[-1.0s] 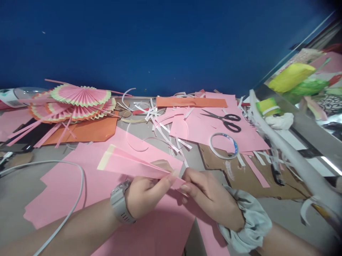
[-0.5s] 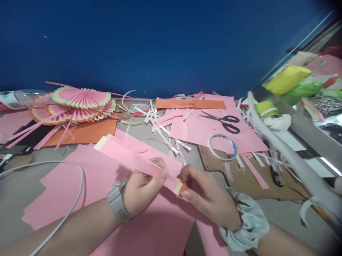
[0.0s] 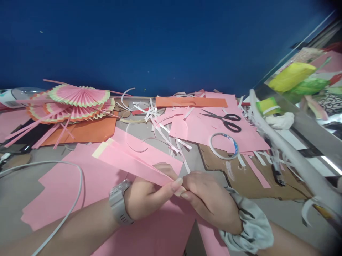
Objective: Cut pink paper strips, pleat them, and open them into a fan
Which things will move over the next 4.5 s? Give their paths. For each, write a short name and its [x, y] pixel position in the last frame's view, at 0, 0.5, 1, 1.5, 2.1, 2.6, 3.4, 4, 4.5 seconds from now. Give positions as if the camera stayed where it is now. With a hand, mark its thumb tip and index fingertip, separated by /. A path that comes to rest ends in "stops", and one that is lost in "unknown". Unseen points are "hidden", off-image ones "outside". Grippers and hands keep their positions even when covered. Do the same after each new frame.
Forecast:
stack of folded pink paper strips with yellow tips: [142, 167] [133, 178] [136, 169] [138, 170] [157, 163] [158, 162] [158, 157] stops
left hand: [180, 182]/[184, 196] [185, 188]/[180, 202] [178, 179]/[178, 197] [179, 178]/[181, 199] [151, 146]/[167, 143] [141, 136]/[154, 128] [141, 132]/[148, 128] [136, 132]/[146, 130] [130, 131]/[143, 125]
right hand: [183, 189]/[186, 199] [185, 195]/[184, 200] [178, 190]/[185, 202] [180, 187]/[187, 205] [185, 177]/[196, 194] [185, 174]/[200, 189] [185, 169]/[196, 183] stops

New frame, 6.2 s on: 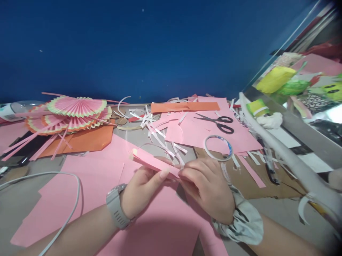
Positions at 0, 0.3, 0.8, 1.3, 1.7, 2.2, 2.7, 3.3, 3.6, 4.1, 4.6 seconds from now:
stack of folded pink paper strips with yellow tips: [166, 168] [166, 172] [165, 172] [166, 169] [162, 166] [167, 172] [156, 161] [151, 158] stops
left hand: [169, 167]/[177, 165] [177, 178]/[177, 169] [179, 180]/[179, 171] [174, 175]/[178, 166] [167, 164]/[174, 159] [172, 173]/[179, 167] [159, 158]/[169, 157] [153, 153]/[162, 150] [155, 153]/[166, 151] [152, 149]/[163, 150] [152, 149]/[161, 152]
right hand: [183, 175]/[181, 176] [179, 178]/[178, 177] [178, 179]/[175, 175] [181, 176]/[173, 173] [181, 174]/[179, 174] [179, 173]/[178, 171] [168, 162]/[168, 164] [164, 162]/[164, 152] [164, 161]/[168, 161] [165, 160]/[166, 167] [164, 159]/[165, 169]

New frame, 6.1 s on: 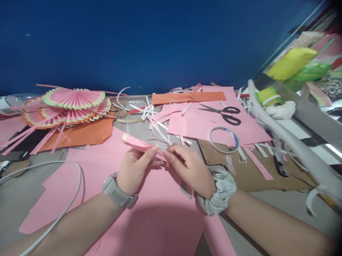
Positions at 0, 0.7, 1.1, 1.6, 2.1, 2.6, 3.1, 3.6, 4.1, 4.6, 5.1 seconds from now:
stack of folded pink paper strips with yellow tips: [156, 151] [156, 150] [157, 151] [169, 153] [171, 164] stops
left hand: [159, 146]/[162, 153] [145, 136]/[148, 138] [141, 132]/[137, 136] [160, 149]/[159, 152] [166, 156]/[166, 173] [164, 156]/[164, 176] [163, 156]/[163, 174] [163, 155]/[161, 173] [163, 154]/[164, 172] [164, 156]/[162, 171] [165, 157]/[167, 174]
right hand: [166, 151]/[168, 163] [167, 151]/[169, 163] [169, 153]/[169, 159] [169, 155]/[175, 158] [177, 162]/[177, 164] [172, 166]/[173, 166] [171, 166]/[172, 166] [173, 164]/[174, 168] [172, 165]/[172, 169] [174, 162]/[175, 167] [170, 161]/[176, 170]

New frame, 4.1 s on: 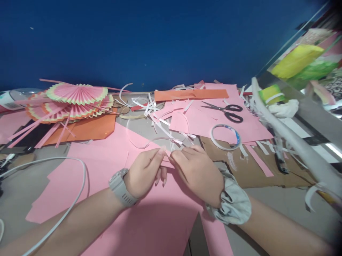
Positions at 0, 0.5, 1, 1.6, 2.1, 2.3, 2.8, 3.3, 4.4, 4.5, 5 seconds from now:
stack of folded pink paper strips with yellow tips: [169, 161] [171, 160] [172, 160] [174, 162] [176, 162] [175, 161] [179, 170] [177, 167] [174, 166] [174, 165] [166, 156]
left hand: [166, 150]/[167, 167] [167, 151]/[165, 166] [168, 152]/[170, 169] [174, 157]/[171, 169] [172, 154]/[170, 165] [170, 151]/[168, 163] [173, 154]/[168, 161] [162, 144]/[163, 164] [165, 146]/[158, 158] [169, 149]/[162, 162] [159, 141]/[155, 165]
right hand: [174, 160]/[174, 164] [177, 157]/[177, 162] [172, 156]/[179, 165] [175, 160]/[184, 169] [181, 157]/[185, 170] [182, 159]/[181, 171] [174, 161]/[172, 174] [174, 161]/[174, 175] [173, 160]/[176, 174] [174, 159]/[173, 175] [175, 156]/[175, 171]

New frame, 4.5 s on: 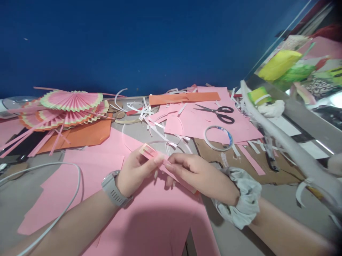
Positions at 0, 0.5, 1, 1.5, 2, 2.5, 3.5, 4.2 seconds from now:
stack of folded pink paper strips with yellow tips: [168, 168] [160, 159] [158, 162] [156, 163] [156, 164] [158, 166] [174, 184] [170, 181]
left hand: [163, 152]/[157, 165] [153, 145]/[150, 168] [162, 152]/[160, 163] [154, 147]/[159, 166] [162, 153]/[160, 168] [164, 155]/[163, 170] [160, 152]/[157, 165] [155, 147]/[154, 161]
right hand: [167, 162]/[168, 177] [169, 159]/[170, 173] [165, 163]/[163, 177] [165, 165]/[163, 178] [164, 162]/[164, 179] [160, 167]/[162, 178] [162, 166]/[168, 183] [165, 169]/[164, 182]

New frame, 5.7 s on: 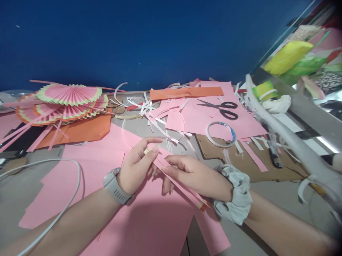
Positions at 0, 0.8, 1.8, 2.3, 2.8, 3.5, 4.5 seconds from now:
stack of folded pink paper strips with yellow tips: [174, 176] [164, 165] [160, 160] [153, 157] [151, 152] [149, 147] [146, 149]
left hand: [158, 145]/[163, 141] [145, 138]/[153, 132] [153, 142]/[158, 154] [146, 139]/[152, 150] [158, 146]/[159, 157] [164, 148]/[162, 167] [162, 149]/[160, 169]
right hand: [162, 165]/[158, 178] [166, 164]/[166, 181] [164, 165]/[165, 181] [166, 162]/[167, 183] [164, 166]/[163, 174] [168, 154]/[167, 169] [164, 157]/[166, 174]

